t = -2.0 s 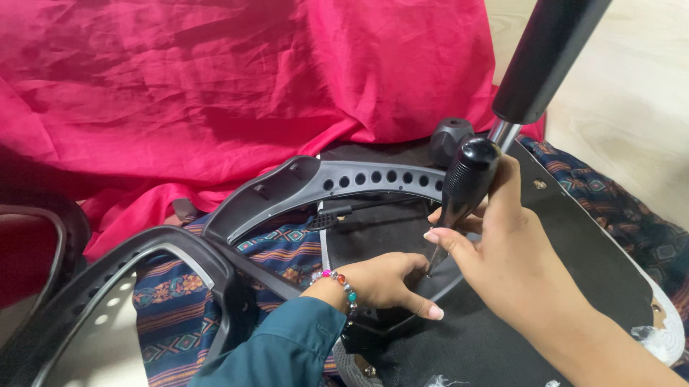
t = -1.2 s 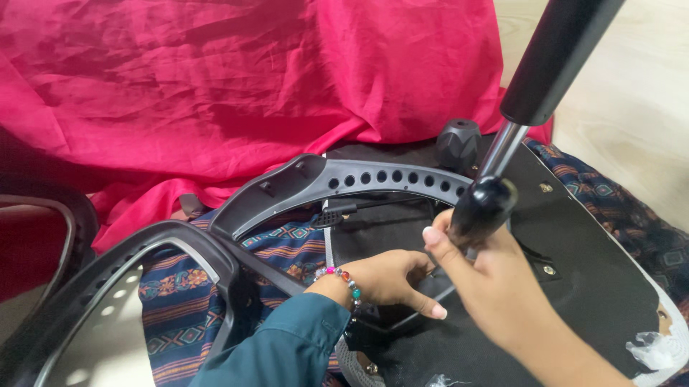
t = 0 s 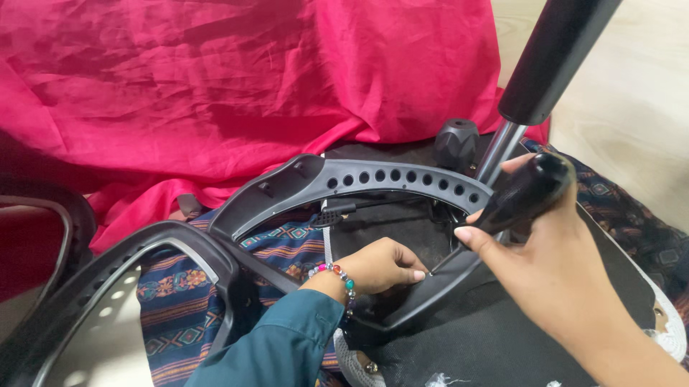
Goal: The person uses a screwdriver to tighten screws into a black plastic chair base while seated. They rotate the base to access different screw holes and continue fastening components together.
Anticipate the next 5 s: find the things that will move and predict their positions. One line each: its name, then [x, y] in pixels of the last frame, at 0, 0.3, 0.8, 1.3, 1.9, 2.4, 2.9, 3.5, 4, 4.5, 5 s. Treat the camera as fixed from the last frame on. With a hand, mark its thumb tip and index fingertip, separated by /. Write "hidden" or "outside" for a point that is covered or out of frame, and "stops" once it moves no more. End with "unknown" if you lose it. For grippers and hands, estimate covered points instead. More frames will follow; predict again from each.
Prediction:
black-handled screwdriver: [506, 210] [427, 230] [388, 256] [446, 208] [444, 203] [463, 198] [453, 216] [520, 199] [523, 215] [509, 215] [495, 217]
left hand: [423, 278]/[425, 279] [422, 279]/[425, 272] [419, 280]/[432, 258] [418, 282]/[418, 284] [416, 282]/[416, 283] [416, 280]/[417, 282] [417, 280]/[416, 285] [430, 277]/[418, 288] [434, 272]/[429, 280] stops
right hand: [471, 236]/[518, 180] [408, 259]/[429, 217] [393, 280]/[391, 247] [431, 251]/[426, 232] [433, 244]/[417, 227] [444, 234]/[441, 201] [431, 252]/[432, 223] [499, 208]/[506, 187] [481, 233]/[496, 200] [470, 243]/[476, 209] [460, 248]/[464, 219]

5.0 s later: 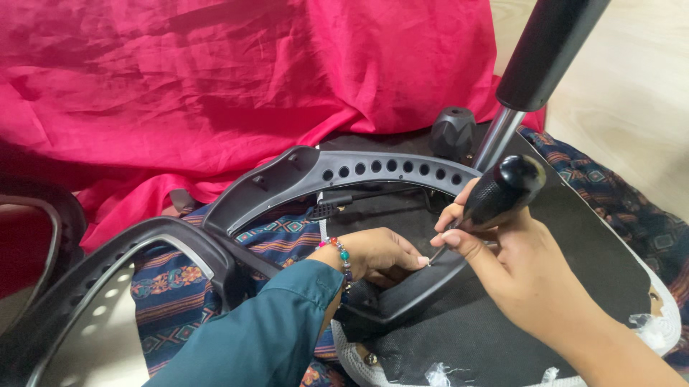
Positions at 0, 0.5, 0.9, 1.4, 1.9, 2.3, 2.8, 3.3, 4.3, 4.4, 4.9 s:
black-handled screwdriver: [490, 202] [419, 211] [408, 206] [396, 217] [411, 198] [430, 190] [411, 201] [417, 218] [439, 186] [440, 187] [432, 187]
left hand: [425, 262]/[425, 270] [421, 267]/[410, 264] [415, 262]/[422, 256] [421, 268]/[421, 249] [416, 255]/[424, 243] [396, 249]/[418, 189] [420, 241]/[432, 203] [440, 258]/[416, 225] [399, 247]/[404, 239] [407, 262]/[416, 256] [415, 278]/[420, 273]
right hand: [455, 235]/[458, 206] [407, 250]/[417, 213] [401, 247]/[409, 223] [406, 252]/[394, 236] [419, 235]/[398, 228] [430, 226]/[411, 225] [422, 240]/[399, 233] [432, 261]/[408, 221] [455, 208]/[418, 217] [461, 208]/[413, 222] [438, 213]/[413, 218]

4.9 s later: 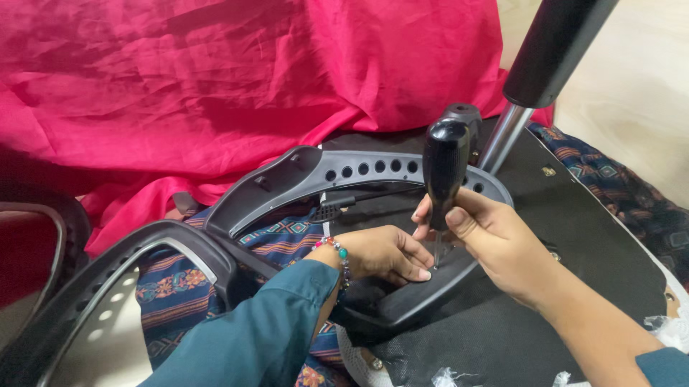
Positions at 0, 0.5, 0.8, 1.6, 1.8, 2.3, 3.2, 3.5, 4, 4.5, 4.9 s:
black-handled screwdriver: [444, 183] [456, 181] [484, 181] [414, 231] [417, 222] [454, 193] [441, 205] [484, 192] [573, 148] [566, 168] [562, 202]
left hand: [425, 276]/[430, 270] [424, 277]/[429, 268] [426, 278]/[429, 271] [426, 276]/[427, 268] [429, 280]/[429, 269] [427, 277]/[429, 272] [429, 276]/[429, 270] [429, 274]/[435, 267] [442, 269]/[449, 266] [441, 259]/[450, 258] [439, 281]/[425, 282]
right hand: [451, 210]/[424, 215] [437, 224]/[423, 209] [460, 230]/[454, 204] [408, 270]/[418, 251] [419, 265]/[407, 239] [427, 224]/[424, 240] [433, 248]/[418, 223] [444, 229]/[447, 223] [536, 167]/[537, 149] [524, 187]/[528, 155] [511, 221]/[514, 193]

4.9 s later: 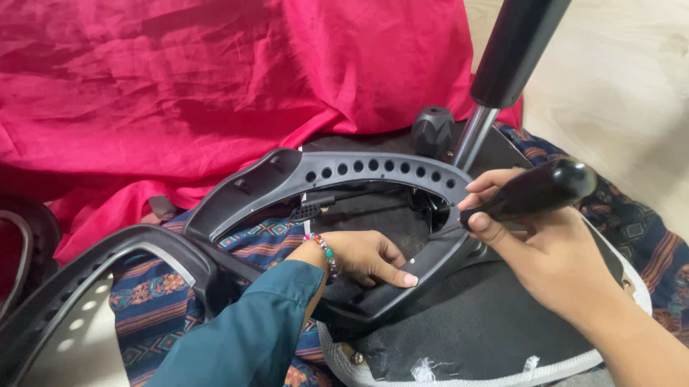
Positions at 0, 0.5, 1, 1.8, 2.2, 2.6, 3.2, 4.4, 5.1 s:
black-handled screwdriver: [517, 199] [526, 193] [491, 185] [343, 206] [374, 200] [372, 181] [364, 197] [364, 186] [362, 173]
black plastic perforated armrest frame: [333, 168] [323, 168] [322, 167] [321, 162] [319, 164] [318, 163] [316, 161] [313, 164] [312, 166]
left hand: [413, 282]/[401, 285] [405, 291]/[399, 278] [409, 295]/[400, 282] [409, 287]/[393, 271] [410, 292]/[392, 276] [410, 292]/[397, 269] [412, 290]/[389, 276] [408, 288]/[384, 272] [407, 291]/[391, 274]
right hand: [473, 219]/[476, 193] [510, 190]/[512, 188] [452, 199]/[456, 202] [371, 238]/[353, 235] [397, 208]/[370, 217] [383, 175]/[377, 220] [390, 198]/[365, 214] [391, 215]/[364, 213] [386, 187]/[365, 204]

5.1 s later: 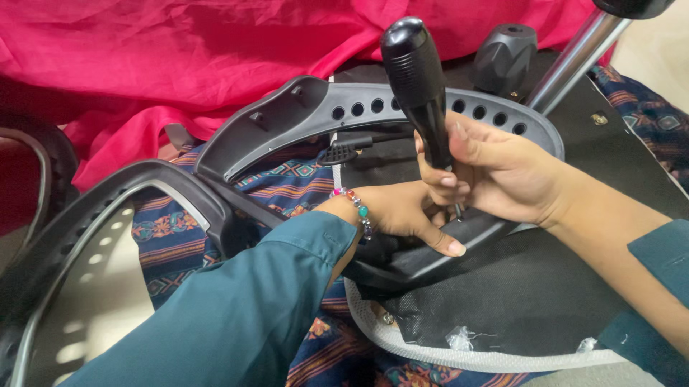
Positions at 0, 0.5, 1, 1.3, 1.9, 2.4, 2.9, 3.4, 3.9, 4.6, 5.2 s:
black-handled screwdriver: [428, 113] [418, 121] [431, 113] [422, 124] [418, 126] [426, 120] [434, 109] [427, 112] [462, 89] [477, 89] [506, 89]
left hand: [459, 254]/[440, 234] [458, 253]/[440, 230] [460, 253]/[442, 227] [462, 253]/[437, 230] [461, 254]/[441, 230] [455, 252]/[431, 228] [459, 255]/[431, 230] [456, 254]/[434, 231] [455, 248]/[449, 231] [449, 215]/[443, 221] [452, 237]/[448, 226]
right hand: [458, 132]/[426, 151] [450, 143]/[406, 150] [483, 108]/[423, 164] [456, 134]/[424, 161] [454, 135]/[419, 165] [457, 134]/[423, 157] [467, 108]/[423, 146] [479, 101]/[423, 156] [476, 91]/[445, 100] [480, 100]/[460, 107] [496, 116]/[475, 109]

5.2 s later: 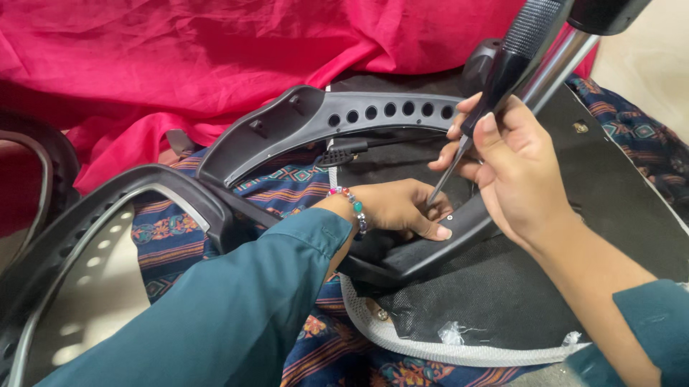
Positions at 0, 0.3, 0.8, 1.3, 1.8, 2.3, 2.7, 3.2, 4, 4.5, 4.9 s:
black-handled screwdriver: [495, 91] [502, 104] [505, 108] [416, 133] [440, 121] [429, 128] [426, 118] [424, 114] [448, 109] [424, 117] [447, 107]
left hand: [447, 238]/[443, 227] [449, 236]/[438, 228] [452, 237]/[439, 227] [452, 237]/[432, 223] [445, 236]/[435, 227] [449, 238]/[427, 228] [444, 238]/[426, 230] [447, 238]/[426, 232] [446, 240]/[439, 231] [446, 240]/[428, 233] [447, 240]/[432, 230]
right hand: [487, 118]/[466, 111] [495, 136]/[472, 120] [499, 135]/[477, 124] [431, 176]/[410, 155] [458, 138]/[421, 158] [446, 131]/[416, 171] [454, 130]/[422, 160] [453, 127]/[422, 152] [460, 96]/[434, 159] [450, 137]/[419, 151] [462, 104]/[429, 160]

